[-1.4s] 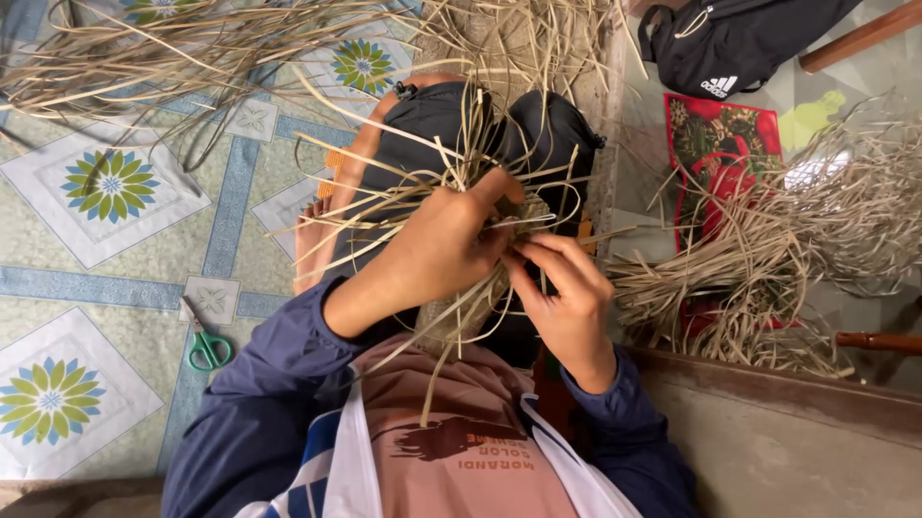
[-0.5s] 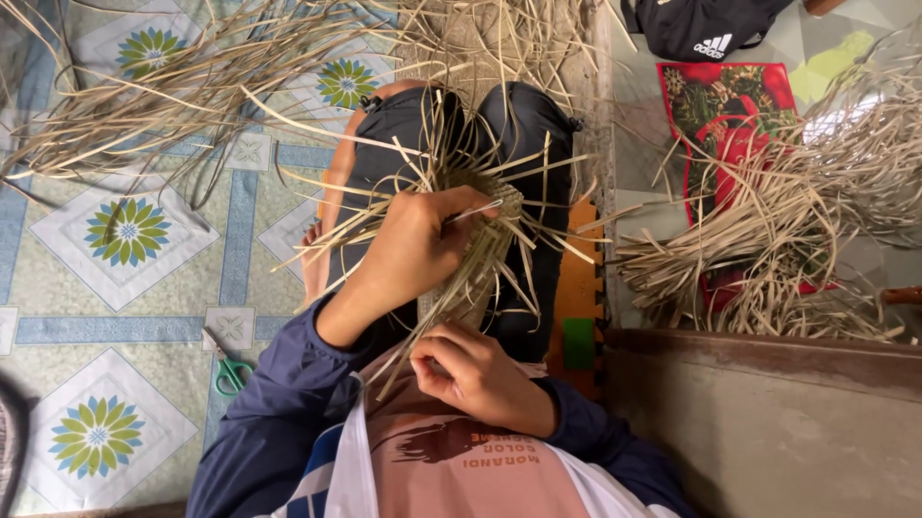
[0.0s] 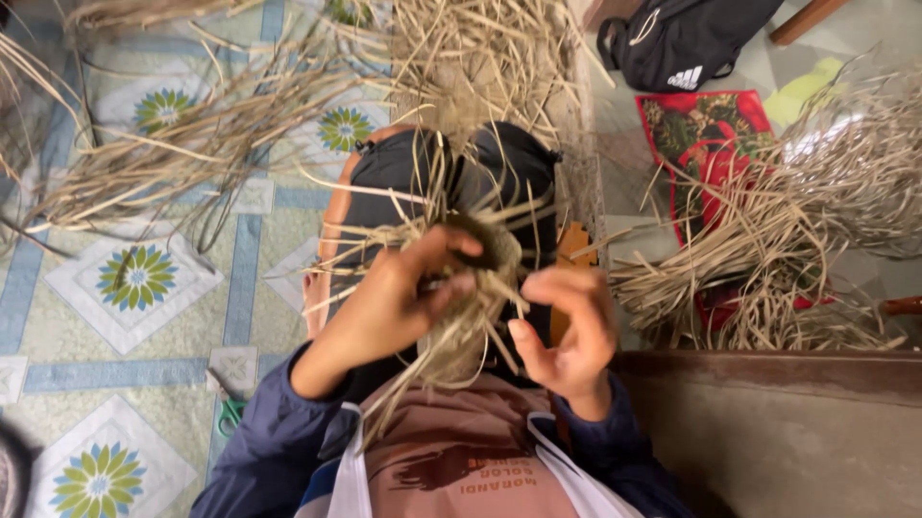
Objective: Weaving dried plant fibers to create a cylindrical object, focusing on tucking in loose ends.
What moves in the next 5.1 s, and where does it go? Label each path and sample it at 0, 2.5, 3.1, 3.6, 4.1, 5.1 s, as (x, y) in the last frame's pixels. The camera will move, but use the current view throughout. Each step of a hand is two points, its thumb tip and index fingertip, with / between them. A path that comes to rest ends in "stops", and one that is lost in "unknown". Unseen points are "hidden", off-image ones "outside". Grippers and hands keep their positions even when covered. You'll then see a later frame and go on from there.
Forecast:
woven cylindrical fiber basket: (468, 295) (448, 284) stops
thin metal weaving needle: hidden hidden hidden hidden (425, 413) (453, 405)
left hand: (461, 289)/(478, 251) (403, 281)/(402, 275) (403, 281)/(406, 279) (401, 281)/(401, 280) (476, 369)/(475, 367) (488, 362)/(487, 360)

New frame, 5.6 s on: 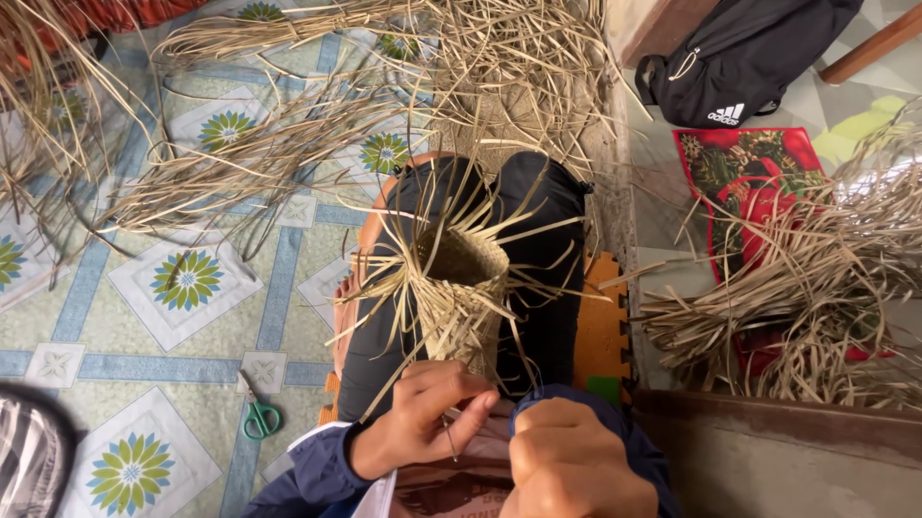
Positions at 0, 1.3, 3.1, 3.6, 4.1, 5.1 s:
right hand: (495, 496)/outside (478, 486)/outside (479, 489)/outside (476, 486)/outside (475, 498)/outside (535, 492)/outside

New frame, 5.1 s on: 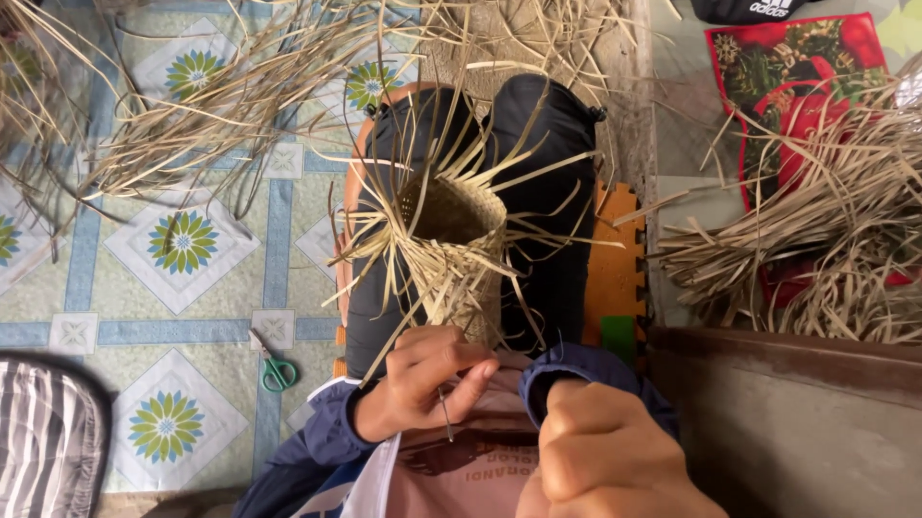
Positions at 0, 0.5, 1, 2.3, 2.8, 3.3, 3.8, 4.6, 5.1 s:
woven cylindrical fiber basket: (455, 263) (455, 263) (455, 263) (450, 278) (461, 270) (469, 275) (470, 284) (456, 193) (449, 78)
thin metal weaving needle: (445, 413) (447, 414) (448, 414) (398, 235) hidden hidden hidden (463, 358) (432, 250)
left hand: (492, 362)/(487, 360) (492, 362)/(487, 362) (494, 362)/(489, 361) (425, 242)/(427, 220) (483, 211)/(487, 209) (487, 236)/(469, 226) (473, 257)/(465, 218) (473, 299)/(478, 276) (430, 259)/(447, 241)
right hand: (523, 474)/outside (493, 496)/outside (513, 517)/outside (497, 228)/(480, 210) (521, 206)/(513, 210) (516, 198)/(509, 203) (500, 197)/(507, 221) (543, 123)/(557, 163) (555, 131)/(552, 137)

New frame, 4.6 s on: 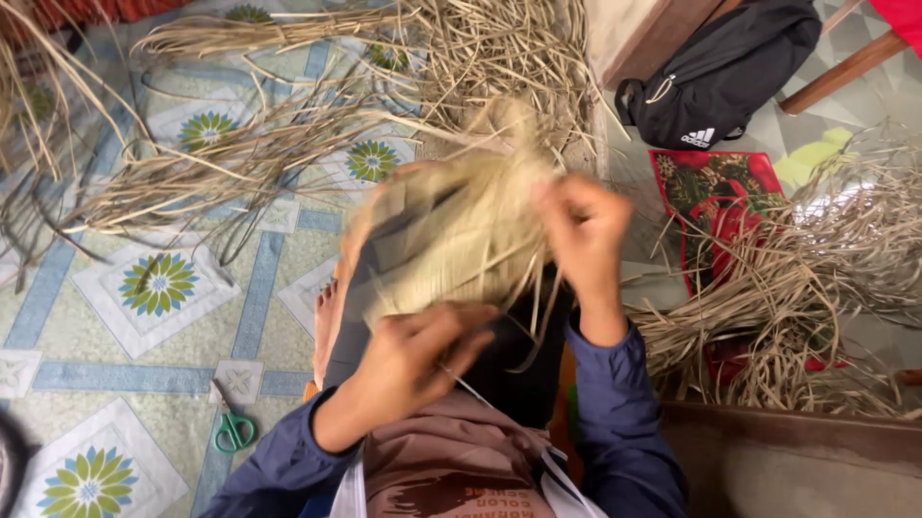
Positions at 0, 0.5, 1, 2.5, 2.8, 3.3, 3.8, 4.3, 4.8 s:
woven cylindrical fiber basket: (458, 245) (459, 150) (461, 161) (428, 219) (426, 220) (420, 227) (424, 224) (421, 217) (420, 191)
thin metal weaving needle: (467, 387) (451, 286) hidden hidden hidden hidden hidden hidden hidden
left hand: (478, 334)/(486, 313) (451, 292)/(462, 281) (520, 250)/(525, 233) (488, 279)/(501, 276) (478, 284)/(506, 271) (477, 293)/(506, 271) (493, 284)/(511, 273) (476, 280)/(492, 273) (475, 264)/(488, 260)
right hand: (542, 195)/(550, 228) (545, 203)/(541, 207) (526, 245)/(537, 224) (535, 250)/(536, 254) (532, 250)/(532, 253) (524, 257)/(529, 254) (530, 256)/(530, 256) (527, 265)/(511, 258) (516, 261)/(518, 257)

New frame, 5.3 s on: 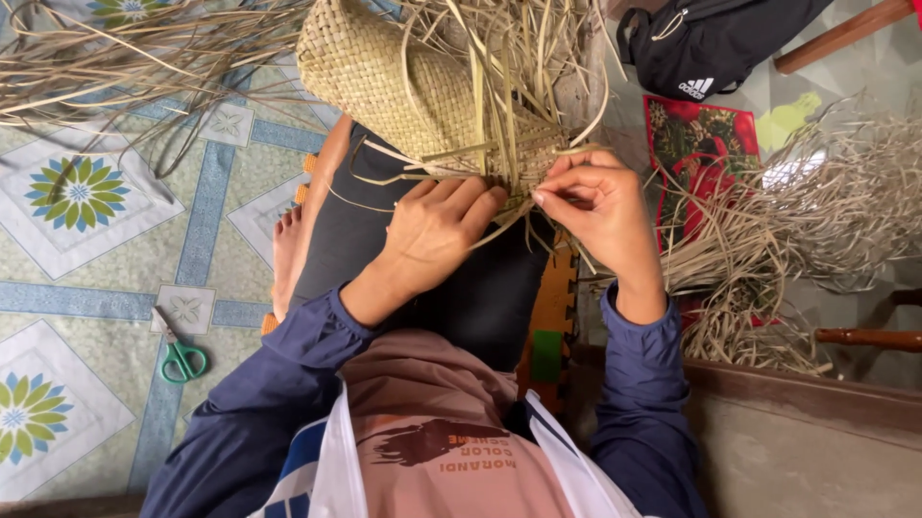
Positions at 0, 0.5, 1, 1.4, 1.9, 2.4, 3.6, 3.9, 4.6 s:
woven cylindrical fiber basket: (422, 104) (434, 111) (429, 102) (426, 98) (424, 103) (443, 93) (446, 123) (443, 131) (452, 158)
left hand: (501, 196)/(500, 195) (503, 206)/(502, 201) (493, 200)/(497, 194) (491, 199)/(490, 195) (471, 225)/(441, 202) (497, 191)/(473, 189) (420, 200)/(392, 143) (412, 305)/(408, 305) (520, 219)/(541, 210)
right hand: (540, 197)/(541, 183) (538, 204)/(540, 189) (537, 196)/(524, 186) (530, 184)/(513, 182) (523, 184)/(510, 187) (528, 173)/(515, 179) (530, 227)/(537, 210) (539, 218)/(541, 209) (540, 237)/(570, 189)

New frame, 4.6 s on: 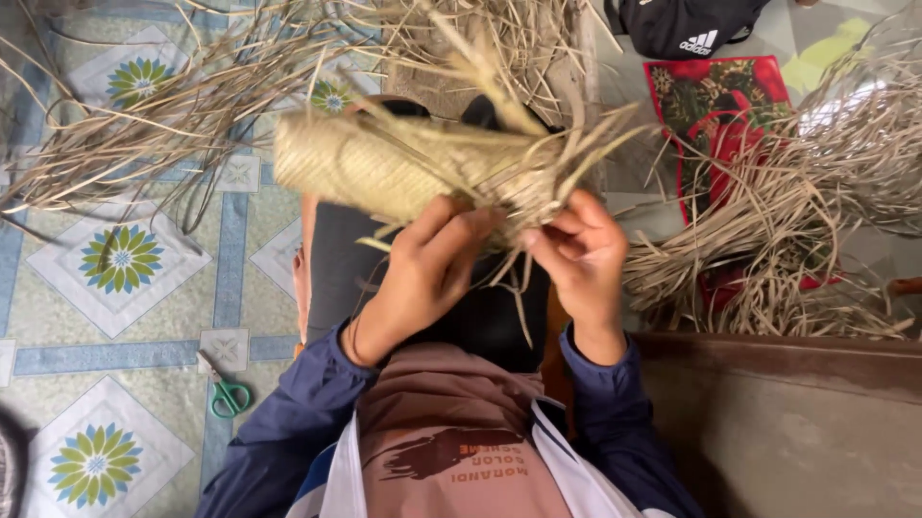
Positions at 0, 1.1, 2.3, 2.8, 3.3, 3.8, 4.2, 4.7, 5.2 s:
woven cylindrical fiber basket: (418, 170) (471, 205) (507, 175) (506, 176) (494, 198) (481, 226) (481, 221) (465, 253) (493, 251)
left hand: (485, 223)/(504, 211) (499, 251)/(517, 226) (505, 249)/(520, 224) (505, 255)/(517, 235) (504, 265)/(511, 251) (473, 253)/(472, 246) (472, 252)/(475, 247) (464, 291)/(464, 284) (475, 309)/(479, 302)
right hand: (523, 234)/(548, 182) (521, 258)/(532, 223) (538, 240)/(584, 211) (538, 243)/(579, 215) (556, 252)/(604, 229) (527, 276)/(570, 249) (532, 278)/(569, 252) (529, 289)/(556, 266) (536, 289)/(555, 269)

